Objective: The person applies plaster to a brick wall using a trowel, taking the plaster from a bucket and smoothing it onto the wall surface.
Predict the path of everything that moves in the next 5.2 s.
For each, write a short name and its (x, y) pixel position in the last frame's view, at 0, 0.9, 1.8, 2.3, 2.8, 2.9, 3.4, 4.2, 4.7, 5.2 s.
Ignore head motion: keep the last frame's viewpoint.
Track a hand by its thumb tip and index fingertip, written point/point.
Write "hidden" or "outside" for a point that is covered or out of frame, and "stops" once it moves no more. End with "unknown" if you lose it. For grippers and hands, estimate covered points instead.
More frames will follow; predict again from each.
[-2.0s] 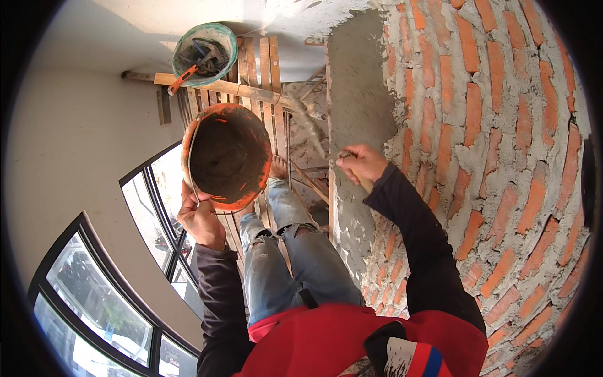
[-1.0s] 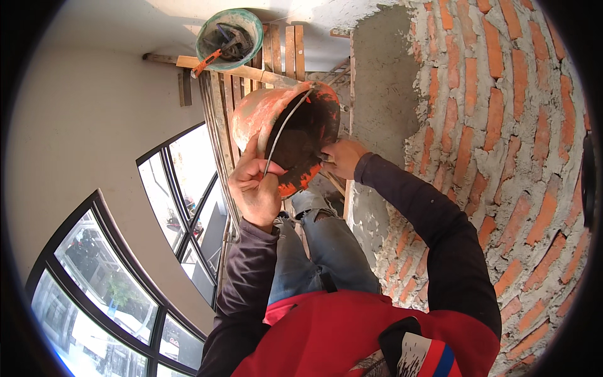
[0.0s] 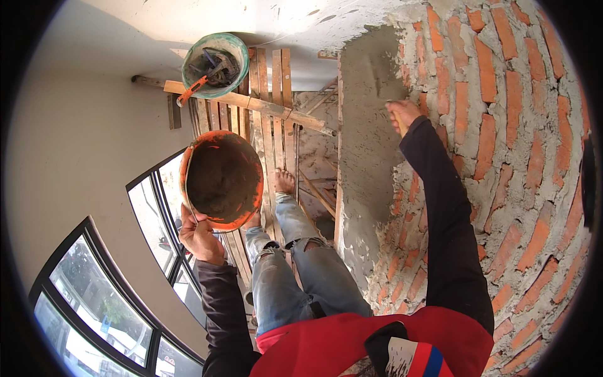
orange plastic bucket: (221, 181) (289, 286) (342, 342) (320, 360) (295, 332) (290, 323) (242, 302) (278, 313) (268, 314) (254, 279)
wooden-handled trowel: (382, 85) (314, 267) (368, 306) (317, 321) (297, 314) (298, 310) (357, 254) (302, 273) (273, 292) (279, 282)
left hand: (206, 223)/(207, 221) (247, 308)/(261, 308) (304, 358)/(317, 357) (296, 369)/(306, 369) (269, 343)/(276, 343) (264, 335)/(270, 335) (232, 320)/(235, 320) (269, 324)/(276, 326) (255, 330)/(262, 332) (237, 300)/(240, 301)
right hand: (390, 107)/(391, 112) (330, 290)/(333, 280) (375, 317)/(373, 310) (331, 327)/(330, 318) (317, 326)/(322, 320) (318, 324)/(323, 319) (362, 270)/(363, 273) (311, 284)/(312, 279) (299, 303)/(297, 295) (302, 297)/(305, 290)

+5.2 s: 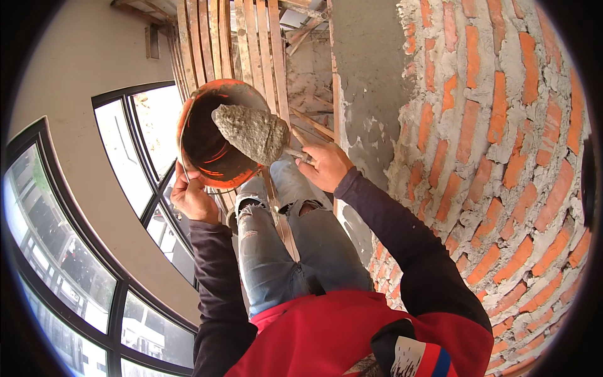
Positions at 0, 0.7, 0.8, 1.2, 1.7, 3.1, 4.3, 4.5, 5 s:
orange plastic bucket: (221, 134) (227, 155) (234, 153) (255, 146) (265, 267) (213, 241) (174, 227) (143, 275) (151, 306)
wooden-handled trowel: (261, 137) (333, 127) (295, 143) (248, 123) (235, 60) (288, 23) (258, 102) (244, 124) (205, 177)
left hand: (195, 177)/(197, 176) (207, 193)/(213, 188) (212, 194)/(218, 188) (172, 238)/(182, 241) (155, 329)/(170, 343) (147, 292)/(167, 286) (141, 265)/(142, 261) (135, 287)/(132, 286) (164, 321)/(159, 323)
right hand: (300, 163)/(304, 152) (350, 166)/(353, 153) (333, 179)/(331, 159) (334, 203)/(324, 174) (331, 227)/(322, 187) (384, 126)/(381, 93) (317, 189)/(320, 159) (277, 212)/(281, 183) (225, 248)/(217, 231)

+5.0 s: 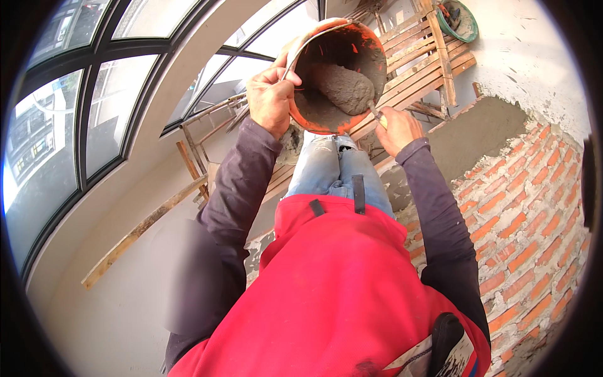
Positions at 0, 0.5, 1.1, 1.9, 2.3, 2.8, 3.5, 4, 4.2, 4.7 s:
orange plastic bucket: (334, 77) (261, 112) (213, 162) (216, 151) (261, 139) (305, 115) (330, 114) (333, 108) stops
wooden-handled trowel: (351, 92) (234, 140) (234, 140) (234, 140) (234, 140) (322, 123) (337, 124) (391, 152) (398, 177) (351, 115)
grey mortar bucket with rope-wrapped handle: hidden hidden (282, 142) (307, 123) (363, 77) (368, 75) stops
left hand: (290, 90)/(297, 85) (220, 159)/(216, 156) (194, 201)/(188, 197) (196, 183)/(194, 183) (238, 165)/(237, 164) (288, 132)/(290, 134) (308, 118)/(312, 120) (314, 113)/(318, 114) (313, 113)/(316, 114) (319, 117)/(323, 119)
right hand: (382, 126)/(385, 117) (364, 49)/(359, 52) (314, 145)/(315, 144) (317, 120)/(317, 123) (352, 84)/(357, 83) (334, 133)/(339, 130) (339, 149)/(342, 148) (383, 174)/(382, 175) (390, 187)/(388, 188) (348, 131)/(351, 131)

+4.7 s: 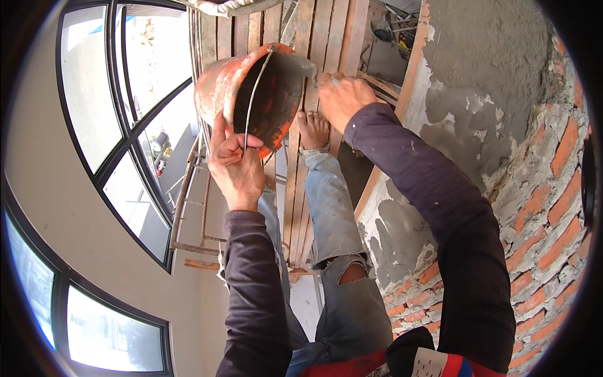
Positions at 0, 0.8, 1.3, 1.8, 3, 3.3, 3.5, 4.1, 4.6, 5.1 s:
orange plastic bucket: (254, 99) (255, 95) (252, 91) (248, 91) hidden hidden hidden (173, 242) (170, 272) hidden
wooden-handled trowel: (303, 69) (268, 106) (383, 56) (423, 89) outside (118, 344) (125, 351) (352, 192) (560, 198) hidden
left hand: (249, 146)/(258, 143) (229, 140)/(235, 144) (215, 142)/(219, 138) (225, 144)/(233, 139) unknown
right hand: (327, 101)/(332, 95) (318, 128)/(315, 119) (403, 92)/(402, 96) (424, 141)/(426, 136) unknown

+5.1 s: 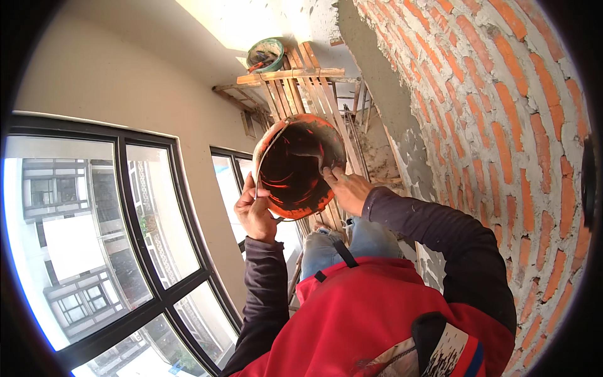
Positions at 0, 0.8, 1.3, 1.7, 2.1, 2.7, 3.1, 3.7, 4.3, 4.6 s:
orange plastic bucket: (299, 166) (243, 135) (239, 128) (233, 132) (218, 124) (223, 129) (243, 127) (267, 144) (265, 262) (263, 289)
wooden-handled trowel: (311, 154) (254, 127) (262, 170) (255, 151) (255, 136) (264, 156) (298, 139) (278, 170) (355, 167) (419, 117)
left hand: (263, 197)/(268, 194) (193, 201)/(196, 201) (188, 199)/(190, 197) (185, 198)/(189, 198) (175, 194)/(182, 195) (189, 187)/(196, 189) (197, 186)/(204, 191) (223, 186)/(225, 183) (254, 274)/(256, 272) (252, 295)/(253, 293)
right hand: (343, 191)/(329, 173) (316, 170)/(293, 143) (322, 187)/(296, 169) (315, 171)/(289, 150) (301, 158)/(279, 136) (303, 174)/(281, 149) (324, 151)/(316, 138) (332, 203)/(326, 193) (379, 179)/(383, 181) (430, 141)/(430, 145)

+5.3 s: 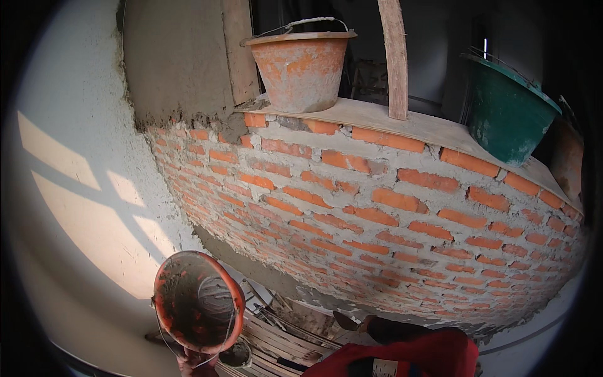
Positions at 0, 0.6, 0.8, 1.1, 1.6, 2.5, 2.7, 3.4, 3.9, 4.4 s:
orange plastic bucket: (199, 302) outside outside (475, 0) (432, 96) hidden hidden hidden hidden hidden
wooden-handled trowel: (347, 322) (363, 328) (368, 332) (375, 338) (362, 331) (339, 319) (307, 329) (236, 353) (236, 353) hidden
right hand: (347, 321)/(355, 319) (363, 322)/(369, 321) (367, 323)/(372, 321) (372, 320)/(376, 319) (368, 320)/(371, 319) (353, 330)/(354, 327) (318, 337)/(313, 332) (278, 345)/(283, 346) (345, 339)/(348, 338) (345, 326)/(348, 326)

